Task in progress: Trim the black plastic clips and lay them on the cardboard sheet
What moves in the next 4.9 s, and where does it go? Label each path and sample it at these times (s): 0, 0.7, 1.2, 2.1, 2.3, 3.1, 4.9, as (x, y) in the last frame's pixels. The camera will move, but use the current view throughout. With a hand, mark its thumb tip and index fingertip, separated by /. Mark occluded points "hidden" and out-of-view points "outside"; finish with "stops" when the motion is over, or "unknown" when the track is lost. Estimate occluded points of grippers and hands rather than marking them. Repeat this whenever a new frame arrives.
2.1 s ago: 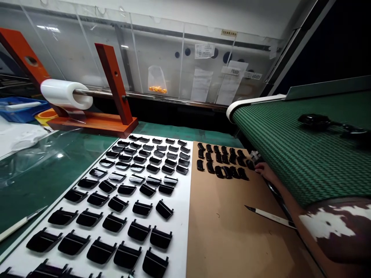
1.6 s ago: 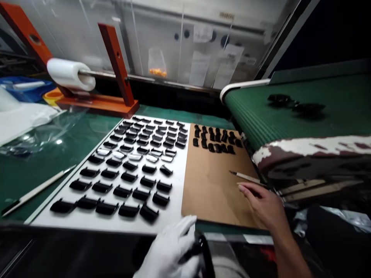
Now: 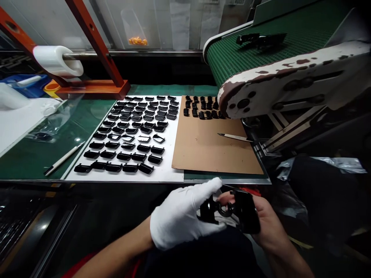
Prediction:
black plastic clip: (246, 212) (218, 210) (201, 178) (187, 152) stops
black plastic clip: (208, 210) (199, 217) (201, 199) (217, 192) (208, 191) (198, 220) (147, 153)
black plastic runner: (225, 208) (208, 214) (219, 205) (235, 192) (223, 188) (206, 211) hidden
left hand: (224, 222)/(222, 180) (218, 243)/(194, 190) (203, 199)/(207, 189) (222, 205)/(235, 168) (212, 198)/(221, 169) (199, 225)/(202, 199) (163, 162)/(149, 131)

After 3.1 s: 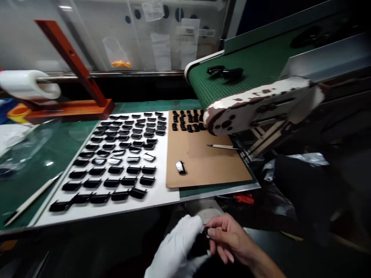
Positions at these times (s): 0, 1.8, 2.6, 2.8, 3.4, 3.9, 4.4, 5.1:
white-handled trimming knife: (222, 146) hidden (192, 176) (193, 175) (196, 176) (197, 180) (200, 173) (200, 177)
black plastic clip: (201, 242) (143, 182) (178, 192) (181, 189) (183, 185) (184, 183) (184, 174) (192, 178)
left hand: (202, 248)/(202, 218) (161, 190)/(143, 158) (199, 206)/(172, 156) (199, 204)/(174, 154) (199, 194)/(181, 161) (199, 189)/(181, 162) (199, 184)/(180, 154) (205, 185)/(187, 157)

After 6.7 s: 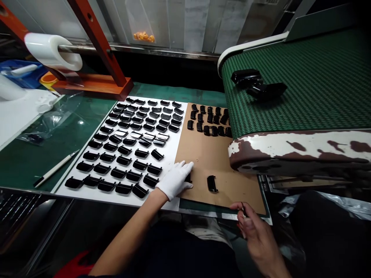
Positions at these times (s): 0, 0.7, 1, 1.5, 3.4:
white-handled trimming knife: (243, 212) (213, 192) (212, 192) (209, 194) hidden
black plastic clip: (188, 177) (207, 214) (206, 214) (202, 207) hidden
pair of black clips on a runner: (257, 85) (257, 85) (257, 85) (257, 85) (159, 139)
left hand: (190, 185)/(193, 164) (220, 239)/(205, 179) (221, 239)/(204, 181) (219, 225)/(199, 179) (152, 141)/(162, 133)
right hand: (243, 219)/(232, 207) (198, 257)/(215, 203) (200, 255)/(216, 210) (200, 243)/(214, 210) unknown

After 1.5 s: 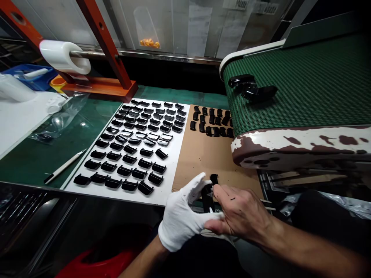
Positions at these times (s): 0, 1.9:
pair of black clips on a runner: (251, 89) (164, 139)
left hand: (223, 215)/(203, 175) (157, 141)/(166, 133)

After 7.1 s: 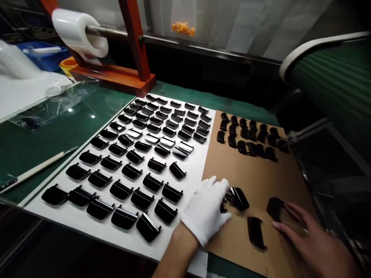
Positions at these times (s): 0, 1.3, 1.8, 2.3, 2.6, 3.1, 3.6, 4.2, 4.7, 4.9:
black plastic clip: hidden (297, 219) (293, 213) outside hidden hidden hidden hidden hidden hidden
pair of black clips on a runner: (232, 198) (233, 191) (238, 189) (288, 206) (327, 219) (310, 216) stops
left hand: (230, 213)/(231, 188) (232, 206)/(228, 177) (240, 196)/(242, 178) unknown

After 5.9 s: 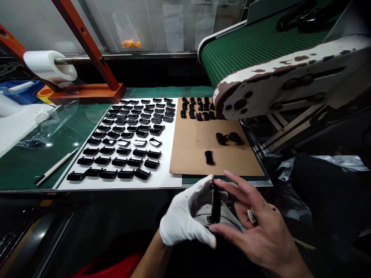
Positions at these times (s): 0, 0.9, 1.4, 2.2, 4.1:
white-handled trimming knife: (252, 216) (237, 207) (238, 202) (236, 198) (292, 219)
black plastic clip: (216, 203) (208, 192) (205, 191) (209, 187) hidden
pair of black clips on a runner: (230, 138) (230, 138) (230, 138) (230, 138) (251, 196)
left hand: (217, 256)/(212, 178) (216, 208)/(210, 178) (217, 198)/(214, 181) (218, 196)/(212, 183) (239, 191)/(246, 193)
right hand: (214, 217)/(225, 171) (205, 223)/(213, 170) (207, 213)/(216, 170) (208, 205)/(211, 175) (260, 208)/(251, 199)

